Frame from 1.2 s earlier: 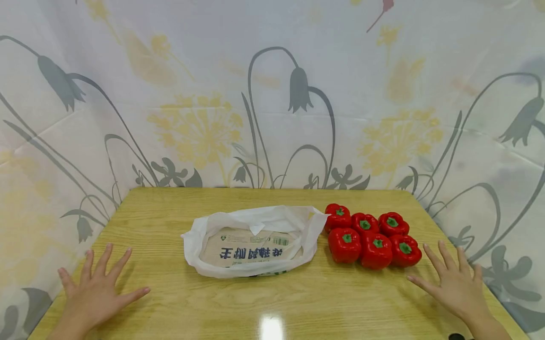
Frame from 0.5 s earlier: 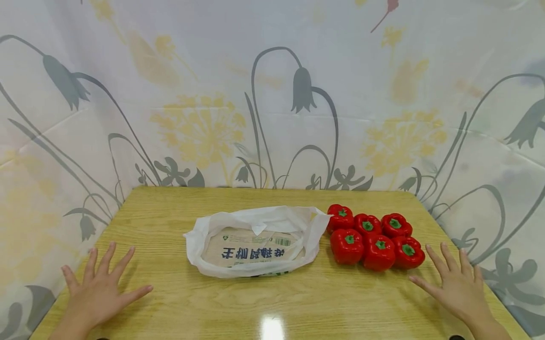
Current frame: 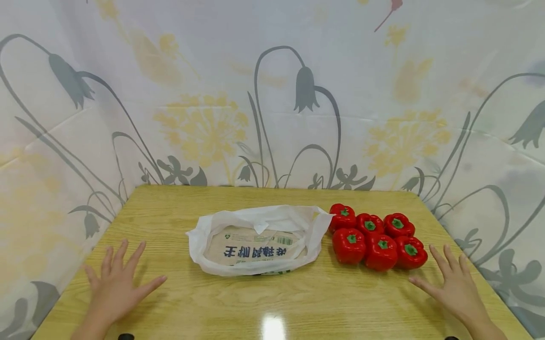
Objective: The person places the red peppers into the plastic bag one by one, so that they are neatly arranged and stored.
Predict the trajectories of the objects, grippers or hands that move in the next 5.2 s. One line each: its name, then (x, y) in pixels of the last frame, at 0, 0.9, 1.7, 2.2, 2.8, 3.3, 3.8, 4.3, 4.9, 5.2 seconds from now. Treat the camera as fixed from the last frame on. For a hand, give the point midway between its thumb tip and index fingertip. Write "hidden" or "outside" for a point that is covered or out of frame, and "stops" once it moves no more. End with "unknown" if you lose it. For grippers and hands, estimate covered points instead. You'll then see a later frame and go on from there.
left hand: (160, 256) (176, 250) (189, 243) (198, 240) stops
right hand: (423, 258) (423, 254) (419, 252) (416, 252) (414, 248) (413, 247) (414, 248) (416, 246) (421, 243) (423, 241)

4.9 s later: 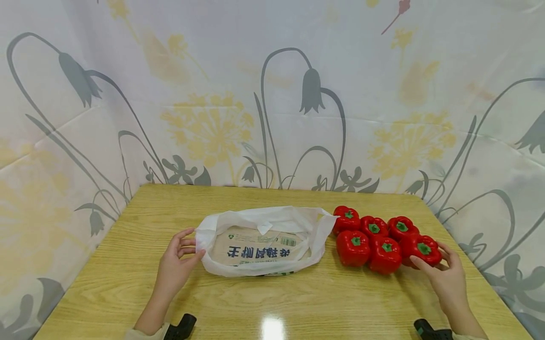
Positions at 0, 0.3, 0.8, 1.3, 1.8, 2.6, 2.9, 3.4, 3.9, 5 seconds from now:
red bell pepper: (421, 251) (422, 248) (424, 245) (421, 240) (410, 238) (393, 236) (391, 235) (383, 234) (374, 233) (351, 231)
right hand: (425, 246) (427, 244) (430, 240) (427, 236) (414, 232) (398, 228) (394, 227) (387, 227) (380, 226) (357, 226)

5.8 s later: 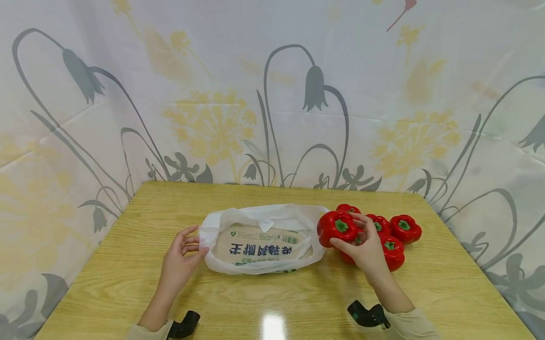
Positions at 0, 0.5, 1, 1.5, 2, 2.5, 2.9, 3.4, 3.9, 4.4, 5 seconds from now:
red bell pepper: (337, 230) (326, 230) (313, 231) (301, 231) (291, 229) (286, 224) (278, 219) (270, 214) (260, 211) (245, 209) (238, 218)
right hand: (344, 223) (332, 223) (319, 225) (306, 226) (296, 224) (291, 219) (284, 214) (275, 210) (264, 206) (249, 204) (241, 213)

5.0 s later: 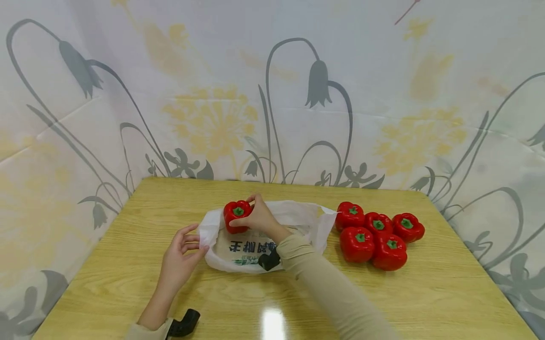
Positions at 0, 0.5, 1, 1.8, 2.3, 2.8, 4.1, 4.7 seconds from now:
right hand: (241, 211) (240, 217) (241, 221) (248, 216) (256, 216) (259, 217) (295, 224) (318, 227)

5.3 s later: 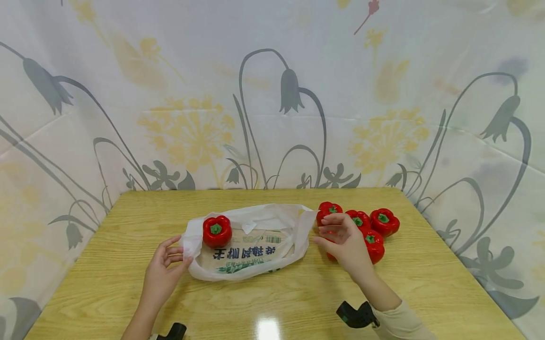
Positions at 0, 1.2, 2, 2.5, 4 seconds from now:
right hand: (321, 228) (356, 231) (365, 236) (369, 238) (370, 240)

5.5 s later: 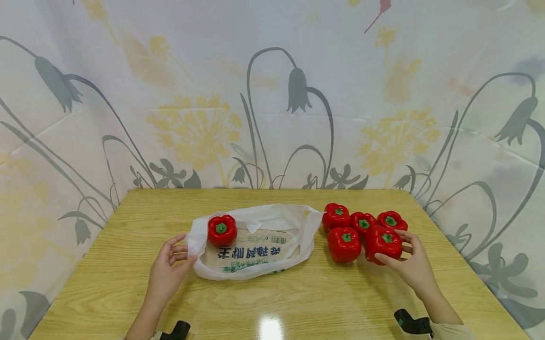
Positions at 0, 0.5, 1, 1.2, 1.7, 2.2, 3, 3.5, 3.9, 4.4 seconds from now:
red bell pepper: (383, 245) (385, 243) (384, 240) (381, 239) (376, 236) (367, 237) (350, 236) (340, 233) (332, 231) (322, 228)
right hand: (387, 239) (390, 238) (388, 234) (386, 233) (381, 231) (372, 232) (355, 231) (346, 228) (338, 227) (327, 224)

